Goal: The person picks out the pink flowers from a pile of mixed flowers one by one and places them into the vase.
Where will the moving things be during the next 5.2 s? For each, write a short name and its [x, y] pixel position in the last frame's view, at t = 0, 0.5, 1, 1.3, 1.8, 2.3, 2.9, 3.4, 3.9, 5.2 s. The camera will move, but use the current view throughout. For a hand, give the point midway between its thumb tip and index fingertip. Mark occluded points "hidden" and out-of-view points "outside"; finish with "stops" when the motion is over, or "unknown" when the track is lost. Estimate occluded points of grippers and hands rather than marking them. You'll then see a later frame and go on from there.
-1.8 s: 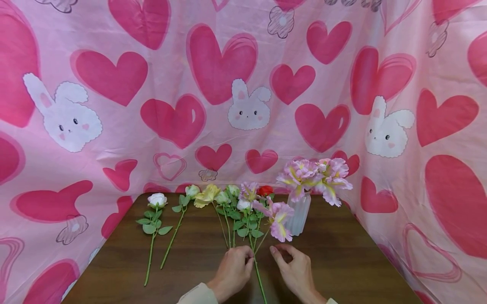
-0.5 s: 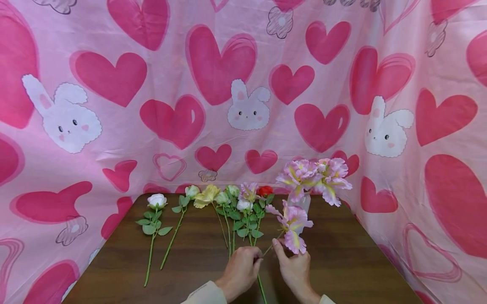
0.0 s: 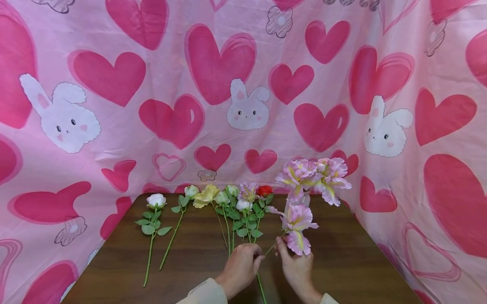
pink iris flower: [296, 225] [305, 222] [317, 215] [323, 211] [332, 201] [336, 190] [328, 186] [319, 184] [312, 183] [306, 187]
left hand: [263, 260] [254, 260] [246, 260] [241, 262] stops
right hand: [280, 241] [291, 238] [303, 229] [311, 224] [321, 209] [346, 191] [329, 188] unknown

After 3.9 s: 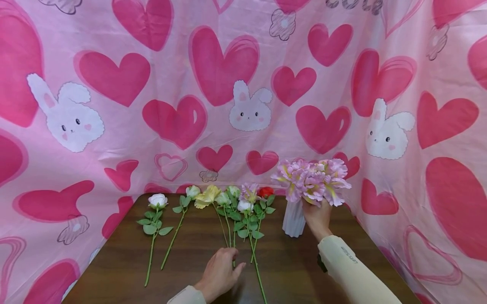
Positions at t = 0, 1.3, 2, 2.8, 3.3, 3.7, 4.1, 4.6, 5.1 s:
left hand: [242, 266] [241, 264] [241, 258] [246, 241] [248, 236] [247, 235] [247, 234] [245, 237] [243, 236]
right hand: [306, 188] [305, 216] [291, 243] [285, 254] stops

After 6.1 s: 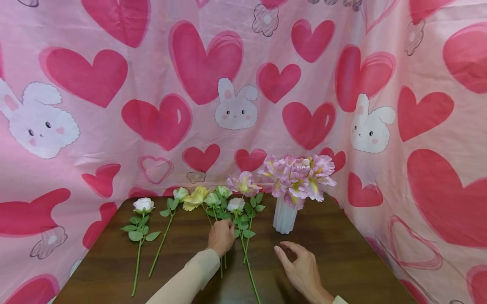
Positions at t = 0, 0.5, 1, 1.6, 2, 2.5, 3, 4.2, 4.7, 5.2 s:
pink iris flower: [244, 184] [246, 189] [248, 193] [248, 199] [252, 204] [260, 211] [268, 215] [285, 224] [292, 226] [310, 224]
left hand: [234, 232] [233, 240] [234, 248] [231, 259] [232, 266] [236, 272] [240, 273] [248, 269] [244, 265] [236, 259]
right hand: [278, 249] [277, 249] [276, 249] [274, 249] [271, 250] [266, 250] [261, 247] [267, 245] [274, 242] [293, 234]

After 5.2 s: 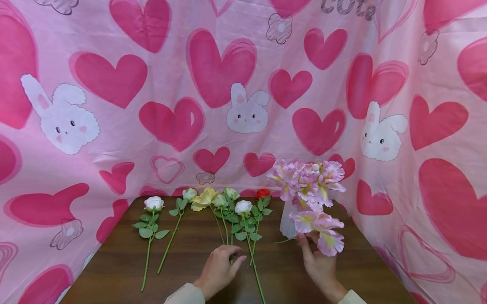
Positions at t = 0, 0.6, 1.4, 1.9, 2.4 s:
pink iris flower: [318, 228] [338, 222] [336, 208] [335, 199] [329, 187]
right hand: [301, 237] [322, 224] unknown

